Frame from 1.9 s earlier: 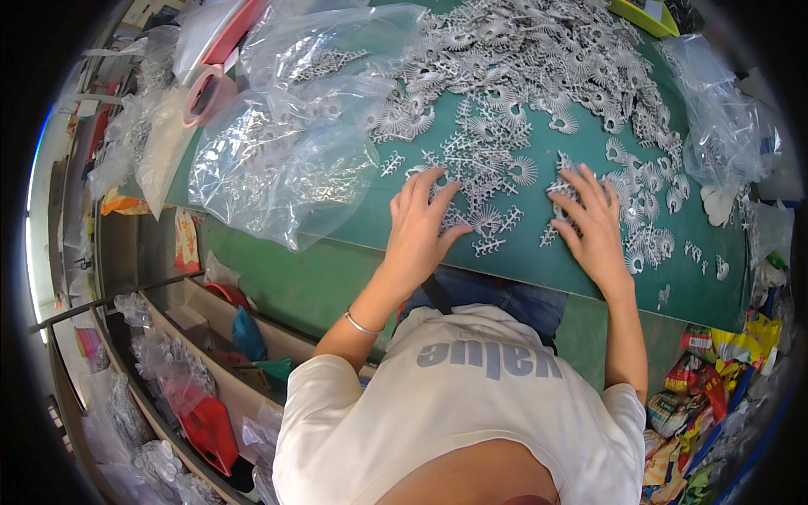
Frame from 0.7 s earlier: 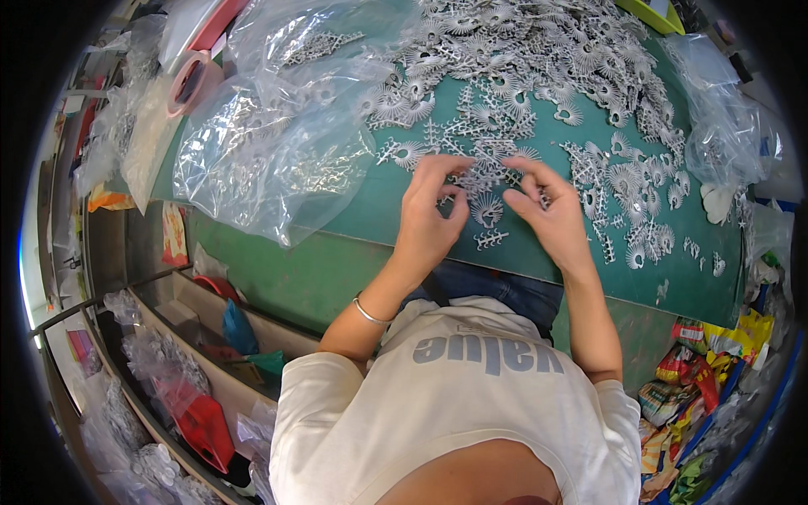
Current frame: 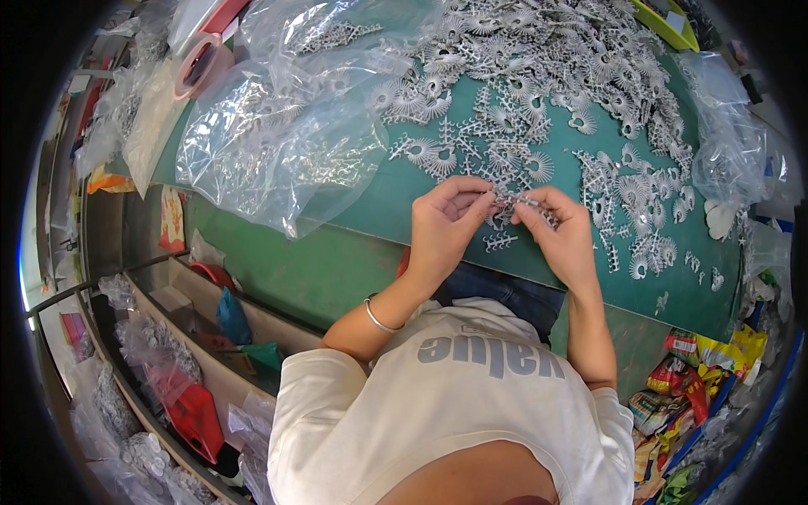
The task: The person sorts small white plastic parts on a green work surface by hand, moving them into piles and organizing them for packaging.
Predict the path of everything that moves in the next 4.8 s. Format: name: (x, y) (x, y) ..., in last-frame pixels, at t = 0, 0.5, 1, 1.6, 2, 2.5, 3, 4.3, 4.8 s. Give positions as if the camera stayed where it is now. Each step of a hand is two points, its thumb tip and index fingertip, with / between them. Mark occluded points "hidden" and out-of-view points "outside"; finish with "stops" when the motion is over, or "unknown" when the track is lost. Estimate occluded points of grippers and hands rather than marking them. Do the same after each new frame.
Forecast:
bunch of white fishbone-shaped parts: (530, 206) (521, 212) (531, 240) (582, 198) (569, 158) (533, 153) (585, 151) (577, 121) (547, 149)
left hand: (490, 200)/(491, 186) (495, 207)/(500, 195) (507, 238)/(513, 229) (481, 162)/(494, 144) (470, 149)/(476, 142) (451, 164)/(457, 146) (458, 147)/(487, 123) (495, 106)/(492, 98) (496, 132)/(497, 128)
right hand: (521, 204)/(519, 201) (529, 220)/(521, 234) (527, 246)/(523, 248) (602, 168)/(579, 176) (551, 142)/(552, 164) (519, 155)/(526, 138) (576, 135)/(571, 120) (559, 118)/(557, 103) (530, 143)/(524, 137)

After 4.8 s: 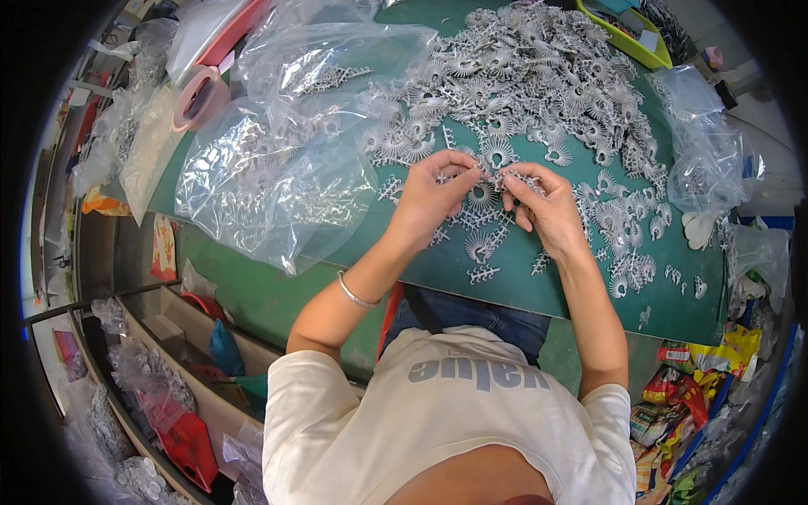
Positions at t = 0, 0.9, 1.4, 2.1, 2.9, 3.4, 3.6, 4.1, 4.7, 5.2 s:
bunch of white fishbone-shaped parts: (524, 184) (521, 216) (517, 221) (528, 235) (607, 232) (673, 193) (602, 223) (518, 246) (340, 73) (335, 76)
left hand: (475, 171)/(476, 167) (471, 195)/(486, 199) (485, 209)/(496, 213) (372, 107)/(378, 110) (519, 226)/(523, 214) (514, 238)/(521, 228) (536, 226)/(549, 229) (500, 203)/(525, 207) (328, 77)/(318, 72) (487, 198)/(501, 185)
right hand: (508, 180)/(502, 174) (520, 201)/(507, 183) (511, 209)/(505, 208) (532, 206)/(515, 207) (620, 206)/(612, 201) (686, 179)/(677, 173) (632, 204)/(611, 193) (546, 243)/(545, 224) (540, 190)/(543, 177) (551, 189)/(554, 174)

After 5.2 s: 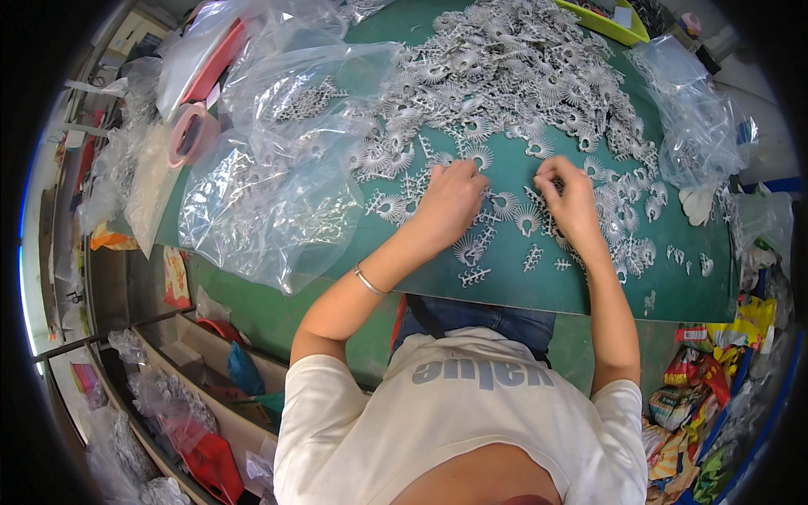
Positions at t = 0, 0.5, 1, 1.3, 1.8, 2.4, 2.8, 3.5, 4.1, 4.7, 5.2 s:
bunch of white fishbone-shaped parts: (550, 187) (558, 192) (543, 206) (523, 223) (509, 228) (513, 237) (513, 249) (520, 257) (526, 273) (519, 269) (527, 260)
left hand: (474, 200)/(486, 186) (482, 205)/(482, 181) (489, 229)/(496, 209) (490, 220)/(496, 201) (497, 239)/(496, 212) (508, 250)/(506, 236) (505, 245)/(508, 238) (507, 245)/(514, 245) (507, 262)/(509, 270) (501, 257)/(505, 266) (504, 263)/(505, 259)
right hand: (537, 183)/(537, 167) (552, 190)/(554, 181) (556, 200)/(556, 190) (546, 214)/(539, 204) (534, 230)/(521, 225) (523, 234)/(528, 235) (520, 234)/(526, 238) (532, 240)/(528, 245) (535, 266)/(530, 269) (532, 262)/(532, 265) (544, 255)/(538, 259)

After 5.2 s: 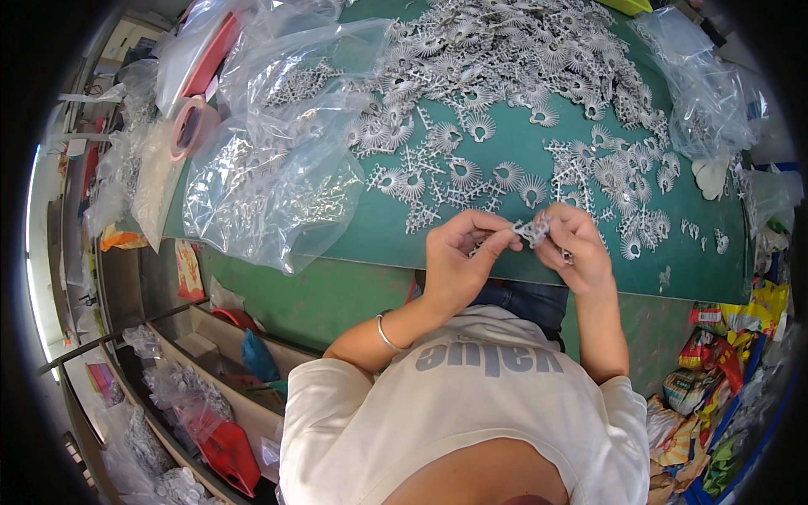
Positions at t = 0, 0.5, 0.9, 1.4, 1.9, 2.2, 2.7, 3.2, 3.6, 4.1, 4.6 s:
bunch of white fishbone-shaped parts: (533, 231) (532, 227) (581, 242) (626, 259) (706, 246) (712, 259) (663, 227) (686, 242) (650, 216) (662, 248) (667, 253)
small white plastic fragment: hidden hidden hidden (627, 253) (705, 244) stops
left hand: (508, 234)/(510, 230) (500, 225)/(509, 221) (506, 235)/(514, 234) (608, 251)/(609, 240) (603, 270)/(613, 259) (621, 270)/(638, 253) (595, 244)/(611, 229) (591, 211)/(599, 191) (587, 232)/(599, 213) (602, 216)/(607, 206) (592, 222)/(606, 229)
right hand: (551, 225)/(545, 230) (547, 228)/(545, 229) (584, 237)/(580, 240) (615, 253)/(612, 244) (699, 243)/(703, 247) (708, 249)/(708, 252) (655, 230)/(657, 219) (697, 227)/(690, 212) (639, 214)/(649, 213) (657, 243)/(663, 230) (673, 240)/(671, 225)

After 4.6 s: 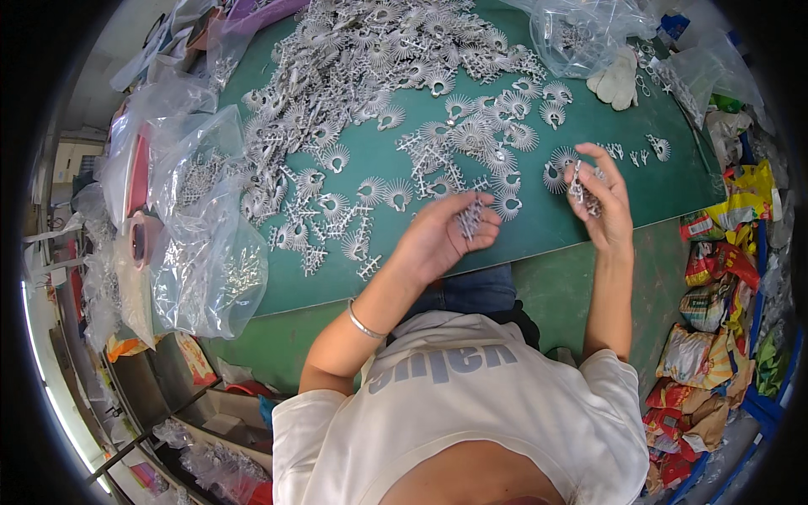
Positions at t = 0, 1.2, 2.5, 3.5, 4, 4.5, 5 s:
bunch of white fishbone-shaped parts: (583, 189) (200, 187) stops
bunch of white fishbone-shaped parts: hidden hidden hidden (390, 175) (393, 169) (395, 163) (404, 144)
left hand: (468, 197)/(493, 197) (194, 182)/(201, 166) (429, 182)/(421, 163) (407, 171)/(417, 164) (409, 164)/(417, 143) (415, 180)/(411, 158) (402, 149)/(398, 136)
right hand: (577, 173)/(572, 158) (508, 202)/(500, 196) (464, 178)/(475, 168) (515, 161)/(504, 156) (466, 162)/(469, 147) (488, 133)/(479, 137) (468, 158)/(469, 149)

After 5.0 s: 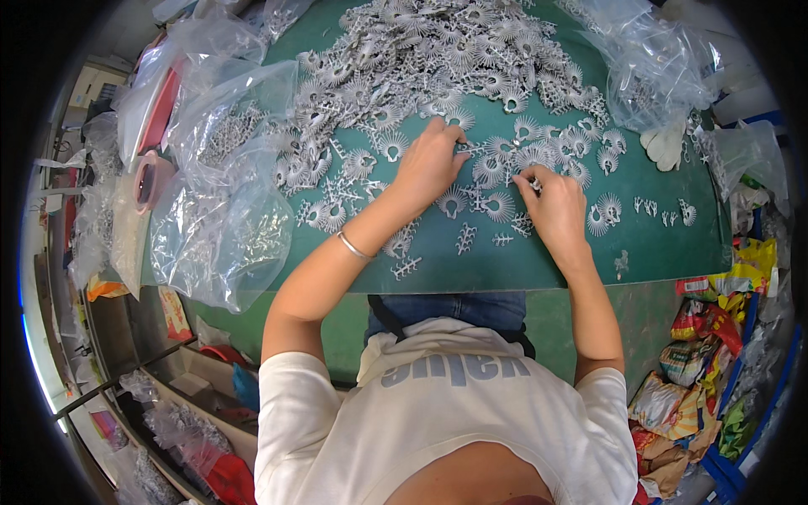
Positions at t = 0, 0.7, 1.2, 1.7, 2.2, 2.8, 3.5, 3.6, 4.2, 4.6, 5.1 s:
bunch of white fishbone-shaped parts: (463, 149) (466, 176) (446, 228) (470, 277) (481, 283) (465, 291) (454, 290) (451, 291) (453, 260) (453, 242) hidden
left hand: (460, 153)/(460, 139) (464, 184)/(480, 160) (456, 205)/(477, 213) (478, 247)/(505, 253) (487, 255)/(504, 262) (481, 279)/(496, 266) (469, 266)/(481, 267) (469, 266)/(481, 267) (465, 255)/(457, 229) (467, 237)/(463, 228) (467, 226)/(464, 213)
right hand: (524, 180)/(527, 172) (539, 179)/(545, 144) (598, 172)/(601, 170) (500, 257)/(496, 236) (551, 171)/(558, 169) (559, 173)/(567, 166) (666, 213)/(672, 212) (665, 213)/(670, 211) (532, 233)/(532, 209) (562, 215)/(567, 204) (564, 220)/(567, 194)

